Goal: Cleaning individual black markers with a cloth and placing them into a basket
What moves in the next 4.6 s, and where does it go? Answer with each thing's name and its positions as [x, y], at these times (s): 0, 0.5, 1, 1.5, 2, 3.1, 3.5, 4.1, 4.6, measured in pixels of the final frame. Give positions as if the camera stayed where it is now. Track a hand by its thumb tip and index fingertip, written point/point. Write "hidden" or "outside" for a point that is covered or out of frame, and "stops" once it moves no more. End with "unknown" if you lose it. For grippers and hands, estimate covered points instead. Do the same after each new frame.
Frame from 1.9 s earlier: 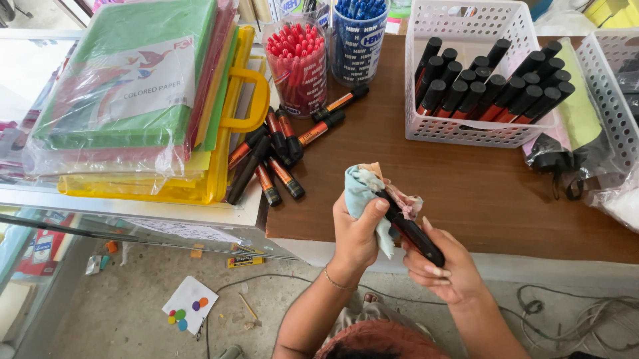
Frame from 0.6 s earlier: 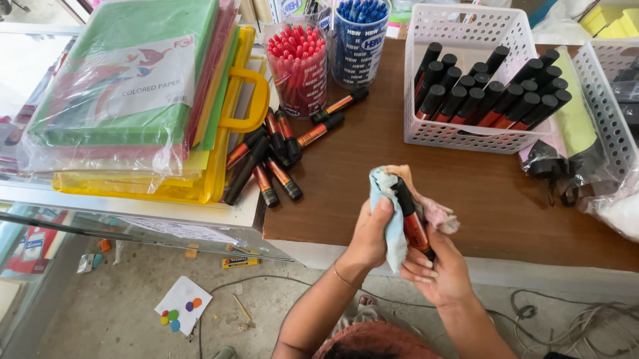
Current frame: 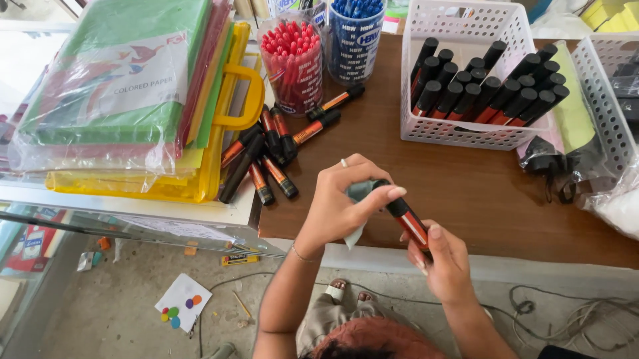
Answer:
light blue cloth: [358, 199] [368, 213] [371, 221] [367, 217] [368, 214] [378, 196] [368, 197] [378, 199] [377, 206]
black marker with orange label: [406, 218] [412, 228] [407, 231] [403, 230] [404, 229] [422, 226] [428, 228] [425, 237] [424, 238]
left hand: [392, 186]/[392, 188] [395, 193]/[400, 197] [386, 195]/[397, 203] [385, 201]/[398, 200] [387, 205]/[406, 203] [398, 208]/[410, 183] [411, 208]/[401, 203] [416, 219]/[416, 199] [411, 243]/[445, 181]
right hand: [436, 226]/[404, 239] [430, 226]/[420, 261] [420, 234]/[423, 267] [416, 231]/[414, 267] [411, 246]/[429, 267] [426, 249]/[447, 265] [430, 246]/[451, 270] [427, 244]/[440, 275] [432, 246]/[440, 277]

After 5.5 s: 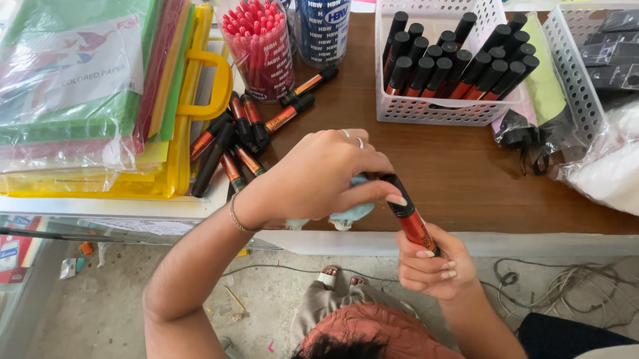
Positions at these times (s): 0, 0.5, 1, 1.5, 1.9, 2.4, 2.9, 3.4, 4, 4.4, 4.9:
light blue cloth: [351, 204] [351, 207] [398, 200] [365, 203] [424, 249] [312, 228] [214, 161] [217, 164] [219, 163] [220, 163] [254, 177]
black marker with orange label: [410, 218] [410, 210] [406, 176] [381, 194] [448, 230] [490, 96] outside [483, 30] [482, 43] [488, 40] [493, 35]
black marker with orange label: [213, 160] [213, 160] [213, 160] [213, 160] [213, 160] [213, 160] [213, 160] [213, 160] [213, 160] [228, 136] [246, 139]
left hand: [402, 200]/[387, 184] [391, 188]/[403, 174] [429, 206]/[423, 175] [377, 196]/[386, 212] [408, 258]/[433, 195] [314, 233]/[320, 206] [227, 166]/[200, 143] [230, 168]/[204, 147] [230, 170]/[204, 149] [222, 178]/[206, 150] [260, 185]/[242, 146]
right hand: [417, 226]/[426, 257] [413, 226]/[430, 253] [418, 197]/[391, 202] [382, 241]/[384, 258] [449, 231]/[453, 197] unknown

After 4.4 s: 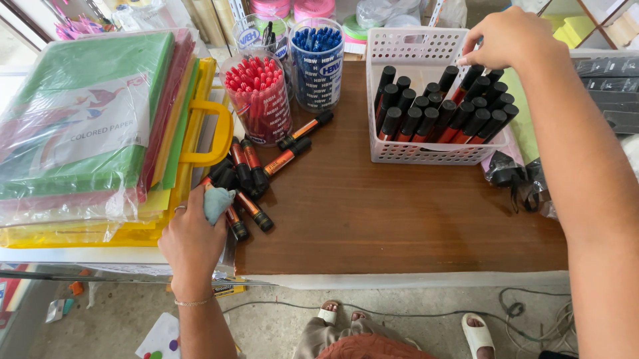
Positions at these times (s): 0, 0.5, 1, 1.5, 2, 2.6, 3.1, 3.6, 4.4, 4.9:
light blue cloth: [217, 202] [249, 219] [332, 245] [328, 255] [331, 247] [312, 258] [369, 285] [354, 326] [312, 285] [229, 241]
black marker with orange label: [466, 85] [449, 79] stops
black marker with orange label: [225, 179] [243, 189] [352, 238] [364, 244] [355, 293] [317, 248] [379, 308] outside [353, 311] [388, 171]
left hand: [218, 217]/[203, 190] [255, 225]/[238, 189] [347, 254]/[349, 217] [347, 264]/[319, 217] [334, 237]/[326, 196] [343, 245]/[316, 227] [398, 304]/[356, 277] outside/[392, 296] [286, 281]/[324, 268] [235, 240]/[233, 212]
right hand: [459, 61]/[466, 61] [398, 119]/[383, 112] [375, 194]/[347, 196] [384, 224]/[355, 213] [387, 289]/[371, 261] [359, 280]/[361, 235] [395, 290]/[403, 261] [421, 313]/[393, 298] [395, 285]/[377, 261] unknown

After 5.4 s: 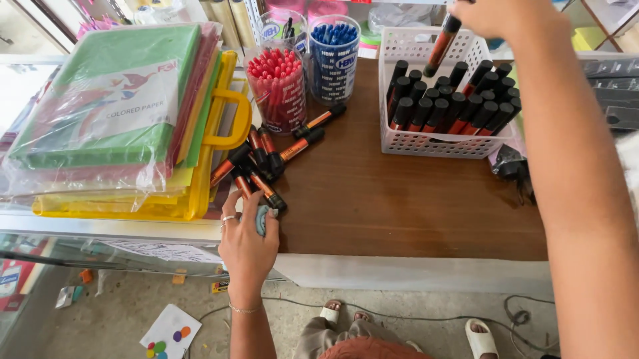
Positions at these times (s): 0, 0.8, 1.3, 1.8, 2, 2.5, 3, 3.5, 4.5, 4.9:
light blue cloth: [264, 217] [267, 216] [270, 217] [230, 233] [223, 225] [308, 245] [344, 246] [349, 218] [327, 221] [357, 228]
black marker with orange label: [442, 45] [438, 79] stops
black marker with orange label: [266, 188] [266, 188] [266, 188] [266, 188] [276, 187] [349, 202] [375, 198] [362, 225] [348, 222] [379, 239]
left hand: [269, 216]/[263, 195] [274, 217]/[268, 196] [280, 218]/[267, 198] [282, 208]/[286, 207] [272, 196]/[286, 192] [331, 244]/[321, 216] [343, 233]/[350, 225] [349, 206]/[345, 197] [341, 223]/[362, 242] [357, 226]/[358, 239]
right hand: [449, 14]/[466, 6] [442, 70]/[440, 65] [440, 64]/[444, 57] [434, 50]/[444, 25] [369, 116]/[361, 92] [355, 181]/[334, 186] [382, 186]/[366, 184] [365, 241]/[346, 217] [362, 256]/[353, 254] [388, 246]/[397, 214]

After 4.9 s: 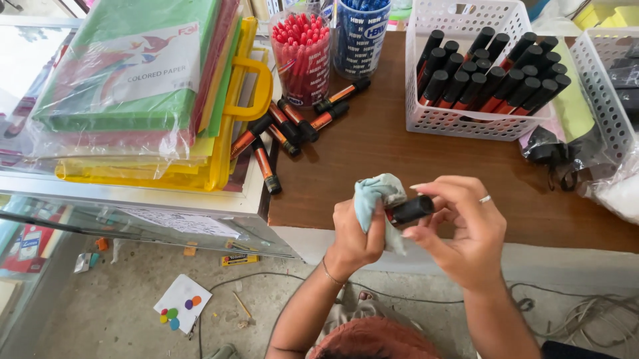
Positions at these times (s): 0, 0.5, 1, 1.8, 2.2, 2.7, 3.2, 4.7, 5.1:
light blue cloth: [377, 199] [400, 217] [390, 244] [389, 223] [371, 188] [373, 183] [387, 205] [409, 225] [410, 213]
black marker with orange label: [399, 212] [421, 215] [411, 221] [426, 204] [424, 211] [418, 226] [422, 234] [421, 209] [454, 186]
left hand: [378, 198]/[377, 211] [421, 226]/[409, 211] [417, 224]/[413, 238] [406, 229]/[402, 213] [369, 192]/[372, 158] [384, 162]/[389, 149] [407, 194]/[412, 167] [434, 226]/[423, 203] [433, 224]/[407, 195]
right hand: [410, 218]/[421, 187] [419, 221]/[425, 208] [416, 229]/[418, 185] [437, 217]/[440, 166] [434, 207]/[409, 180] [429, 213]/[400, 208] [428, 210]/[411, 228] [437, 233]/[441, 162] [475, 171]/[479, 149]

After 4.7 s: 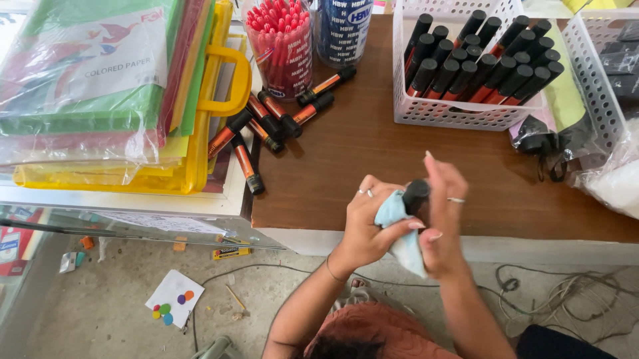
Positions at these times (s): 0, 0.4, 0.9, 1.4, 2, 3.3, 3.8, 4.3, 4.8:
light blue cloth: [399, 224] [400, 212] [277, 208] [260, 209] [262, 201] [275, 225] [313, 177] [335, 187] [376, 221]
black marker with orange label: [411, 207] [445, 183] [512, 70] [492, 82] [484, 84] stops
black marker with orange label: [246, 164] [246, 164] [246, 164] [246, 164] [246, 164] [320, 166] [346, 195] [362, 218] [370, 194]
left hand: [425, 226]/[414, 201] [424, 223]/[397, 193] [276, 191]/[275, 184] [266, 195]/[241, 186] [270, 188]/[242, 176] [283, 217]/[256, 188] [300, 143]/[321, 135] [348, 170]/[340, 139] [386, 200]/[385, 190]
right hand: [428, 235]/[432, 157] [467, 168]/[472, 144] [518, 35]/[542, 16] [475, 74]/[501, 49] [479, 69]/[492, 63] [326, 171]/[307, 171] [361, 211]/[346, 214] [372, 224]/[358, 228] [385, 218]/[371, 207]

